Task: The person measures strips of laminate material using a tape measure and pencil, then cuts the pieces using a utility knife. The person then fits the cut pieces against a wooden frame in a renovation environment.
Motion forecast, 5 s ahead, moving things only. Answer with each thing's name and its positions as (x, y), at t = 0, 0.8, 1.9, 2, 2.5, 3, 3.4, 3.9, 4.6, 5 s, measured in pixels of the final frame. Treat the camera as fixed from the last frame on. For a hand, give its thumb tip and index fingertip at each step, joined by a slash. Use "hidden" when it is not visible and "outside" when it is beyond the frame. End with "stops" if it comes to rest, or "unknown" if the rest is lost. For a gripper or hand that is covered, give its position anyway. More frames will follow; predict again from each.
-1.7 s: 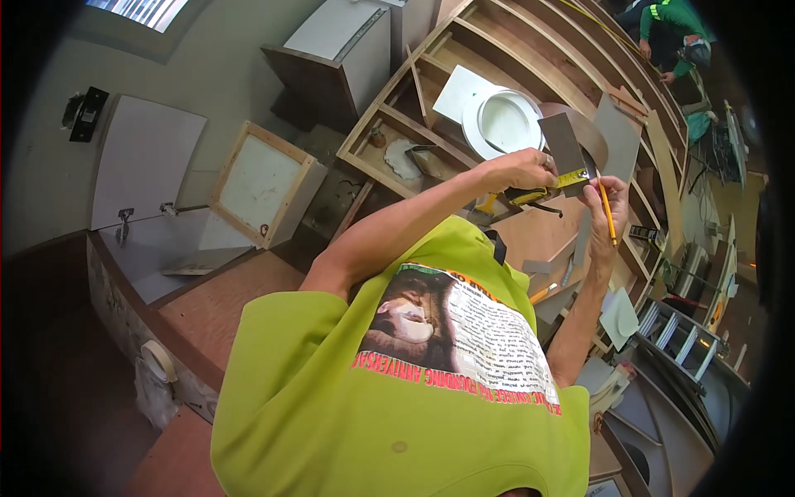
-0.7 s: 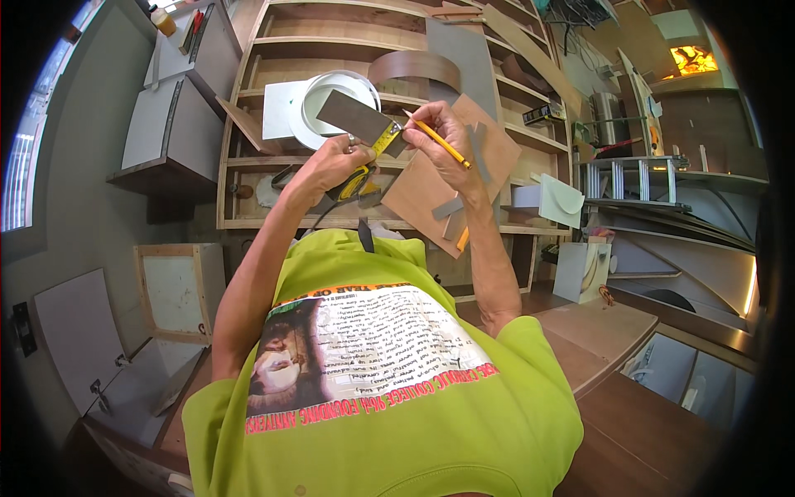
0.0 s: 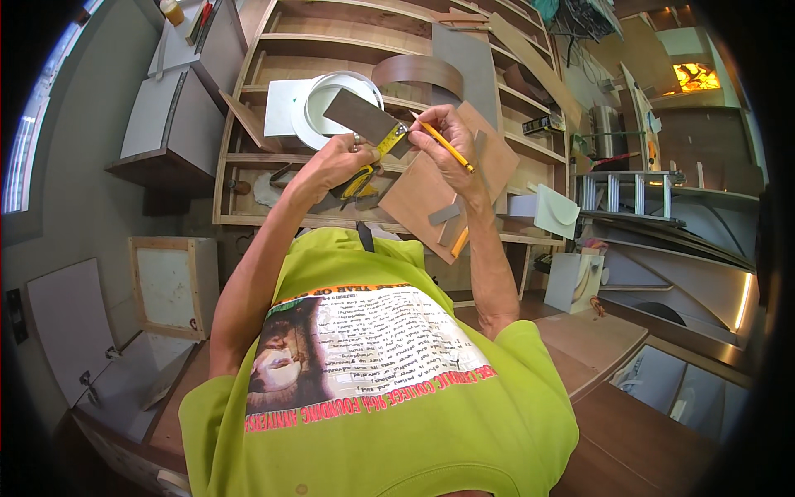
yellow and black tape measure: (355, 183) (362, 162) (424, 201) (419, 205) (402, 209) (395, 207) (390, 210) stops
yellow pencil: (442, 142) (445, 137) (469, 202) (461, 205) (435, 207) (430, 203) (427, 202) (426, 197) (426, 197) (433, 189)
gray rectangular laminate piece: (366, 122) (378, 108) (438, 177) (434, 182) (408, 190) (402, 188) (398, 189) stops
left hand: (380, 152)/(375, 156) (384, 140)/(379, 145) (435, 194)/(425, 200) (430, 200)/(421, 206) (413, 202)/(406, 208) (406, 202)/(399, 206) (401, 203)/(393, 207) (402, 197)/(397, 202) (401, 198)/(393, 202) (398, 199)/(389, 202)
right hand: (414, 134)/(420, 120) (417, 124)/(423, 114) (460, 191)/(459, 189) (452, 196)/(452, 193) (424, 200)/(426, 197) (418, 198)/(420, 194) (416, 196)/(417, 193) (414, 195)/(415, 190) (413, 195)/(414, 190) (423, 184)/(423, 182)

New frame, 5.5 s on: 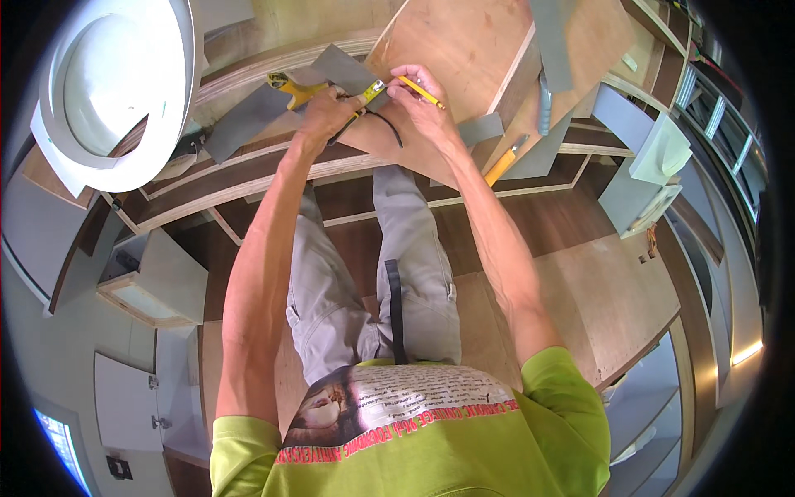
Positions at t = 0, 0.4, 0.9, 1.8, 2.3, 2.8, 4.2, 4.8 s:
yellow and black tape measure: (344, 117) (342, 118) (339, 116) (339, 114) (337, 111) (340, 107) (381, 100) (372, 105)
yellow pencil: (419, 91) (419, 91) (416, 88) (419, 85) (435, 73) (406, 49) (426, 63) (418, 70)
gray rectangular laminate piece: (349, 76) (346, 78) (344, 74) (345, 72) (346, 68) (351, 61) (381, 64) (372, 71)
left hand: (365, 99)/(359, 108) (364, 100)/(357, 111) (361, 97)/(351, 106) (359, 96)/(350, 106) (357, 94)/(345, 97) (362, 91)/(350, 94) (375, 96)/(364, 96) (366, 107)/(360, 104)
right hand: (391, 89)/(394, 75) (388, 89)/(390, 75) (386, 88)/(388, 72) (388, 86)/(390, 70) (408, 68)/(404, 59) (381, 64)/(382, 64) (404, 72)/(402, 74) (397, 80)/(396, 80)

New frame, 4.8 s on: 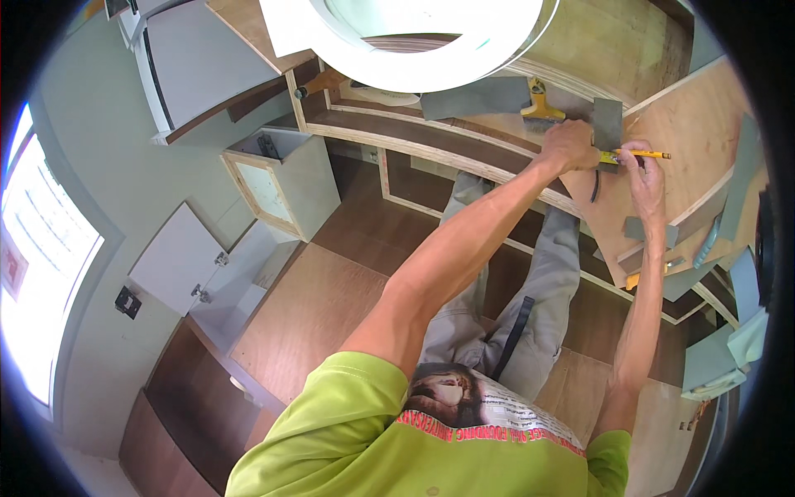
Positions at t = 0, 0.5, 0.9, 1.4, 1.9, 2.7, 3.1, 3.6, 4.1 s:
yellow and black tape measure: (593, 158) (571, 151) (576, 162) (578, 163) (584, 164) (587, 171) stops
yellow pencil: (643, 154) (670, 160) (633, 174) (647, 178) (649, 180) (650, 133) (644, 136) stops
gray rectangular laminate piece: (607, 129) (593, 126) (600, 135) (623, 134) (628, 136) (626, 146) stops
left hand: (588, 156)/(582, 149) (588, 153)/(577, 147) (592, 161)/(581, 160) (594, 164)/(586, 150) (599, 166)/(592, 153) (601, 176)/(592, 167) (606, 184)/(597, 166) stops
right hand: (625, 151)/(623, 150) (650, 160)/(640, 155) (617, 175)/(615, 178) (629, 174)/(625, 174) (632, 176)/(629, 173) (638, 140)/(635, 149) (631, 143)/(635, 157) stops

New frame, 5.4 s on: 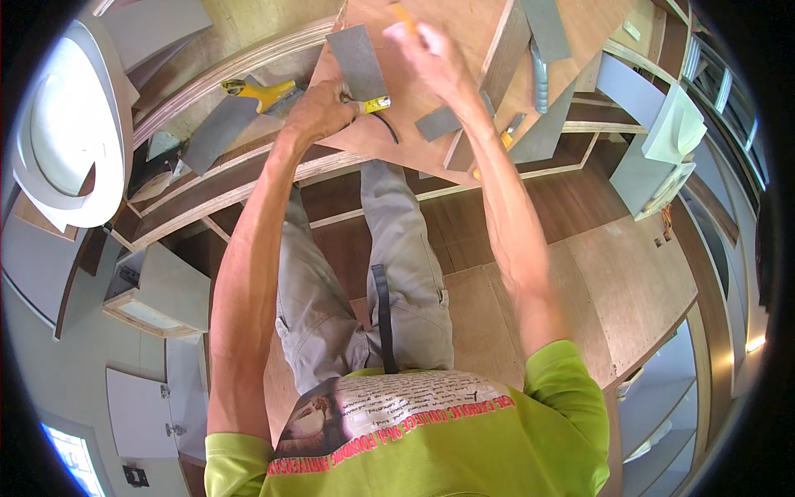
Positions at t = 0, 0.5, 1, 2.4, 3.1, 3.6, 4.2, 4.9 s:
yellow and black tape measure: (344, 113) (347, 112) (347, 112) (348, 110) (338, 128) (367, 33) (412, 4) outside
yellow pencil: (405, 21) (424, 75) (412, 77) (449, 63) (441, 54) (470, 85) hidden hidden
left hand: (362, 106)/(345, 106) (364, 109)/(348, 99) (364, 110)/(350, 101) (362, 108)/(348, 98) (345, 116)/(341, 100) (401, 31)/(381, 24) (439, 1)/outside (451, 4)/outside
right hand: (397, 32)/(393, 44) (395, 82)/(395, 83) (384, 88)/(387, 90) (423, 66)/(411, 69) (424, 61)/(427, 77) (470, 90)/(467, 86) (577, 434)/(599, 422) (627, 300)/(640, 294)

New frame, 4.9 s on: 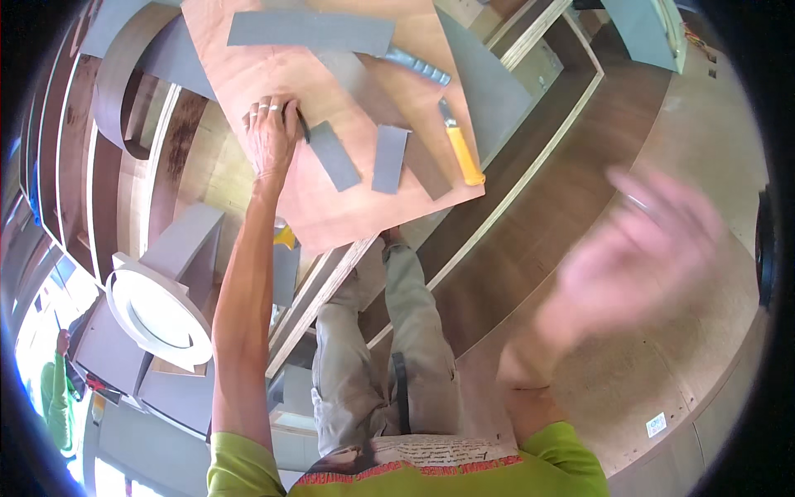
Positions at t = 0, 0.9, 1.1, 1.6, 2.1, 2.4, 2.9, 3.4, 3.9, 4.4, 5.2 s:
yellow and black tape measure: (281, 114) (264, 129) stops
gray rectangular laminate piece: (334, 157) (337, 169) (321, 171) (367, 201) (392, 154) (403, 148) (403, 148) (403, 148) (400, 155) (395, 147) (395, 147)
shorter gray laminate piece: (390, 159) (383, 174) (379, 180) (362, 196) stops
long laminated plywood straightedge: (376, 109) (376, 109) (376, 109) (383, 115) (402, 131) (366, 135) (373, 147) (357, 154) (344, 158) (342, 161) (373, 137)
left hand: (297, 101)/(291, 96) (317, 152)/(320, 128) (293, 160)/(294, 150) (337, 177)/(340, 166) (364, 126)/(364, 116) (353, 132)/(333, 122) (373, 118)/(324, 110) (348, 124)/(310, 114) (346, 130)/(312, 121) (342, 129)/(306, 122) (373, 116)/(338, 110)
right hand: (619, 206)/(646, 172) (406, 160)/(413, 153) (397, 162)/(399, 157) (427, 186)/(446, 153) (433, 192)/(452, 155) (394, 210)/(416, 174) (396, 212)/(415, 177) (405, 185)/(426, 157) (435, 169)/(430, 143) (435, 143)/(431, 117) (388, 207)/(411, 173)

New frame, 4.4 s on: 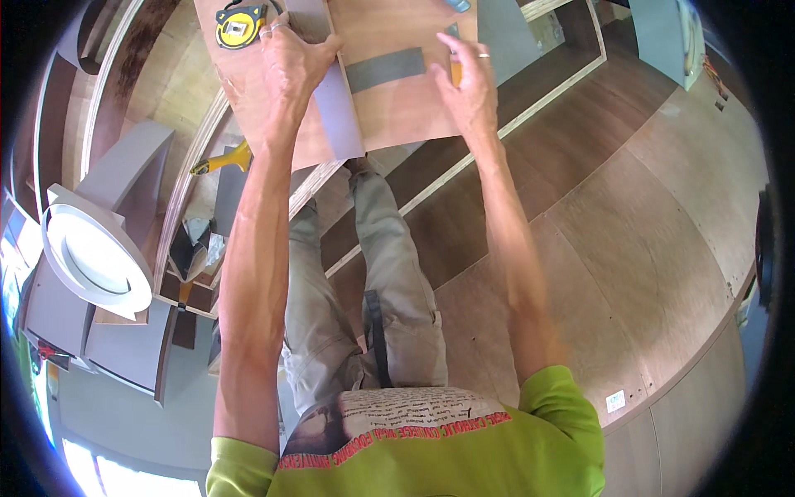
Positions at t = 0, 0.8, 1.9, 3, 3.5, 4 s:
shorter gray laminate piece: (340, 111) (340, 111) (340, 111) (340, 111) (340, 111) (344, 89)
long laminated plywood straightedge: (325, 68) (359, 49) (353, 46) (349, 51) (355, 49) (416, 44)
left hand: (332, 35)/(290, 24) (371, 28)/(330, 16) (371, 25)/(341, 10) (377, 27)/(331, 10) (354, 50)/(326, 26) (355, 92)/(348, 64)
right hand: (436, 69)/(440, 41) (367, 129)/(401, 96) (368, 129)/(397, 95) (369, 129)/(398, 96) (373, 128)/(401, 95) (429, 113)/(457, 79)

